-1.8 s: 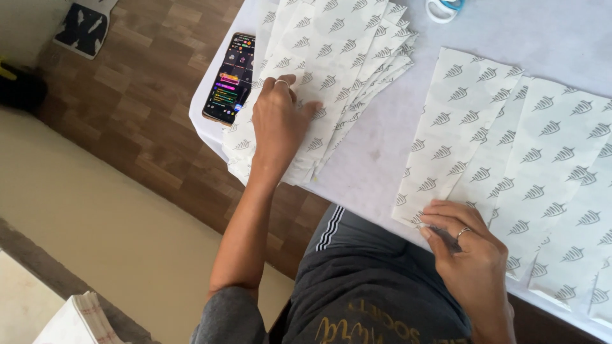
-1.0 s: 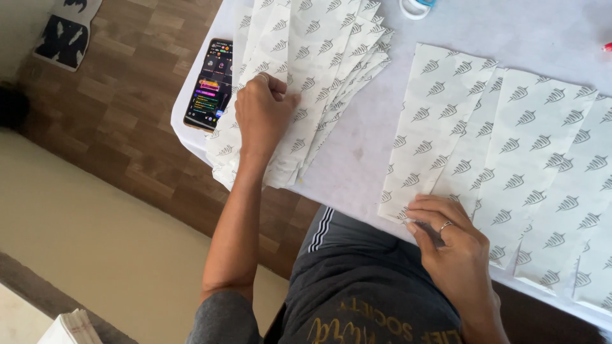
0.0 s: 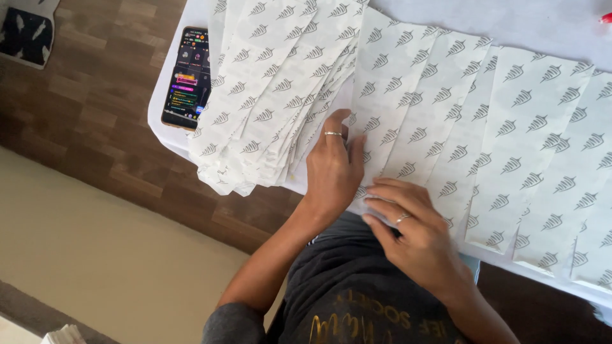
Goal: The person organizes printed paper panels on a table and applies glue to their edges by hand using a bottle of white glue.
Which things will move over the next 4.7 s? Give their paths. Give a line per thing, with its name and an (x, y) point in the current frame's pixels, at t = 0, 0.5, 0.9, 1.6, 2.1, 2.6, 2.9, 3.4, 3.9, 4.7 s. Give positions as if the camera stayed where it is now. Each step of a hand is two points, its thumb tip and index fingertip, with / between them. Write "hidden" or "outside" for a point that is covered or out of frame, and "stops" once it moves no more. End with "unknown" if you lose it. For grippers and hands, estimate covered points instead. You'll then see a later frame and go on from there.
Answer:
leaf-printed paper panel: (251, 67) (251, 67) (251, 67) (251, 67) (251, 67) (252, 77) (262, 77) (267, 76) (260, 74) (335, 91)
left hand: (358, 137)/(346, 113) (343, 209)/(345, 201) (337, 200)/(344, 195) (347, 194)/(339, 192) (322, 157)/(324, 148) (318, 116)/(271, 63) (328, 120)/(294, 86) (263, 103)/(218, 73) (235, 93)/(215, 67) (309, 143)/(305, 144)
right hand: (361, 213)/(364, 200) (354, 203)/(357, 200) (354, 204)/(358, 203) (355, 192)/(359, 195) (363, 199)/(359, 196) (366, 198)/(359, 197) (361, 200)/(359, 195) (361, 200)/(359, 196) (362, 201)/(358, 196) (339, 187)/(337, 182)

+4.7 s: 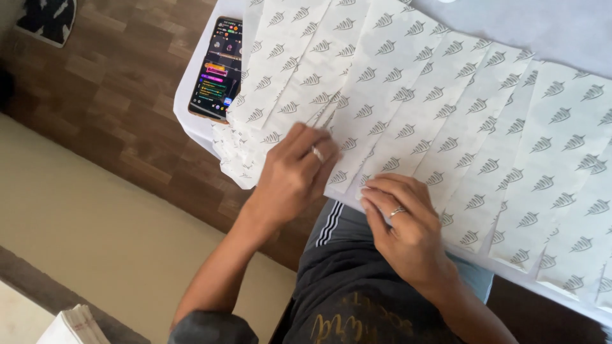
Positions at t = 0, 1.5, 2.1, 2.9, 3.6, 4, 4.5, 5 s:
left hand: (338, 149)/(333, 150) (329, 183)/(323, 172) (316, 175)/(325, 173) (462, 196)/(477, 202) outside/(579, 285) outside outside outside
right hand: (363, 196)/(362, 190) (336, 183)/(341, 193) (327, 181)/(340, 187) outside outside outside outside outside

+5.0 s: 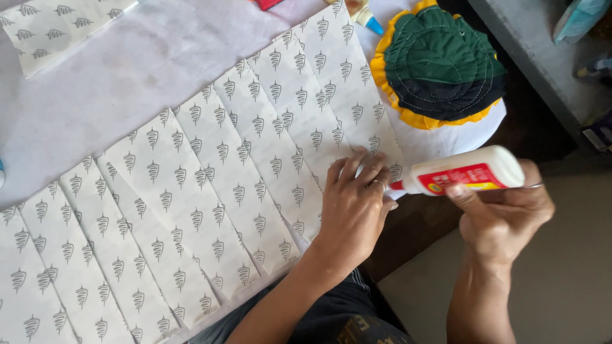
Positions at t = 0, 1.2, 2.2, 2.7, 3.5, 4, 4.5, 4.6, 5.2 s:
white glue bottle with red nozzle: (459, 175) (480, 169) (449, 178) (422, 189) (445, 179) (406, 196) (384, 207) (406, 199) (389, 203)
left hand: (390, 206)/(388, 176) (365, 187)/(385, 172) (350, 217)/(346, 208) (361, 228)/(348, 203) (328, 211)/(345, 200) (319, 246)/(307, 226) (323, 246)/(305, 227) (316, 237)/(305, 227) (292, 234)/(306, 224)
right hand: (446, 183)/(481, 183) (470, 177)/(502, 174) (447, 188)/(465, 185) (411, 203)/(438, 191) (435, 188)/(462, 180) (395, 213)/(419, 197) (368, 227)/(391, 198) (389, 217)/(418, 205) (375, 221)/(398, 197)

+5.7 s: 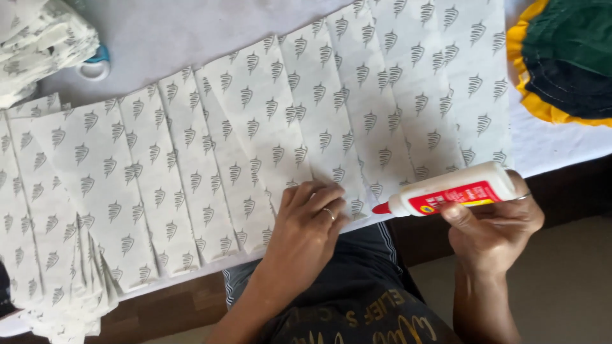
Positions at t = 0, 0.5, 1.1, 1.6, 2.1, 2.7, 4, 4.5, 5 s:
white glue bottle with red nozzle: (449, 193) (396, 206) (392, 205) (431, 199) (354, 210) (374, 209) (287, 227) (324, 218) (339, 212)
left hand: (346, 217)/(343, 207) (354, 235)/(345, 207) (329, 209)/(341, 203) (284, 218)/(290, 224) (301, 245)/(292, 226) (294, 225)/(291, 222) (254, 259)/(249, 234) (250, 241)/(245, 229) (228, 241)/(244, 228)
right hand: (446, 206)/(475, 196) (389, 218)/(414, 190) (387, 218)/(413, 191) (432, 212)/(458, 190) (350, 225)/(371, 197) (373, 220)/(396, 198) (283, 239)/(300, 209) (320, 232)/(341, 200) (340, 223)/(359, 197)

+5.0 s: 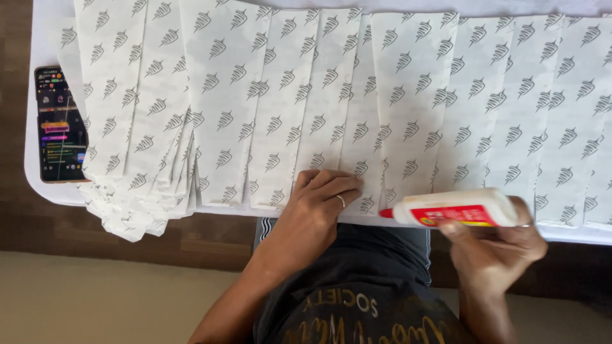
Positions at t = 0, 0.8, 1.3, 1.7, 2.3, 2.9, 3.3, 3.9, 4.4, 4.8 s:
white glue bottle with red nozzle: (451, 210) (347, 194) (392, 199) (358, 194) (337, 190) (296, 191) (324, 191) (345, 188) (255, 186) (262, 180)
left hand: (334, 197)/(359, 191) (307, 216)/(301, 192) (305, 195)/(302, 193) (290, 193)/(303, 189) (261, 196)/(261, 192) (258, 209)/(260, 183) (261, 197)/(261, 182) (207, 200)/(241, 181) (204, 197)/(203, 193) (205, 192)/(195, 204)
right hand: (448, 220)/(484, 203) (341, 205)/(367, 180) (388, 211)/(423, 188) (354, 205)/(381, 180) (338, 203)/(365, 176) (300, 201)/(323, 174) (327, 201)/(354, 176) (351, 195)/(381, 181) (263, 195)/(285, 168) (272, 189)/(297, 167)

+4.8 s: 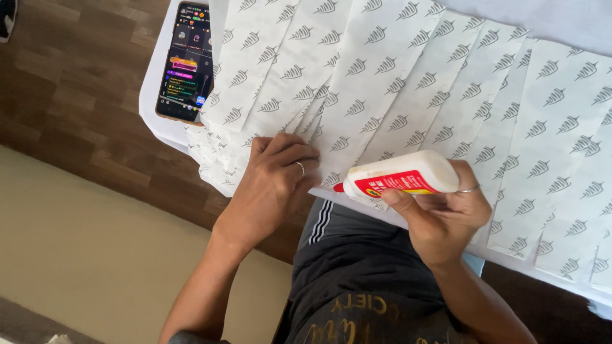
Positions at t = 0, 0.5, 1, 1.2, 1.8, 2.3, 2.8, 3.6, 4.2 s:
white glue bottle with red nozzle: (400, 179) (352, 167) (381, 181) (362, 174) (346, 163) outside outside outside outside
left hand: (317, 171)/(307, 181) (311, 195)/(311, 177) (317, 179)/(313, 169) (308, 173)/(315, 164) (296, 188)/(301, 184) (360, 173)/(397, 156) outside/(596, 262) outside outside
right hand: (388, 188)/(421, 174) (342, 180)/(369, 156) (369, 190)/(400, 171) (350, 186)/(379, 164) (333, 177)/(358, 151) outside outside outside outside

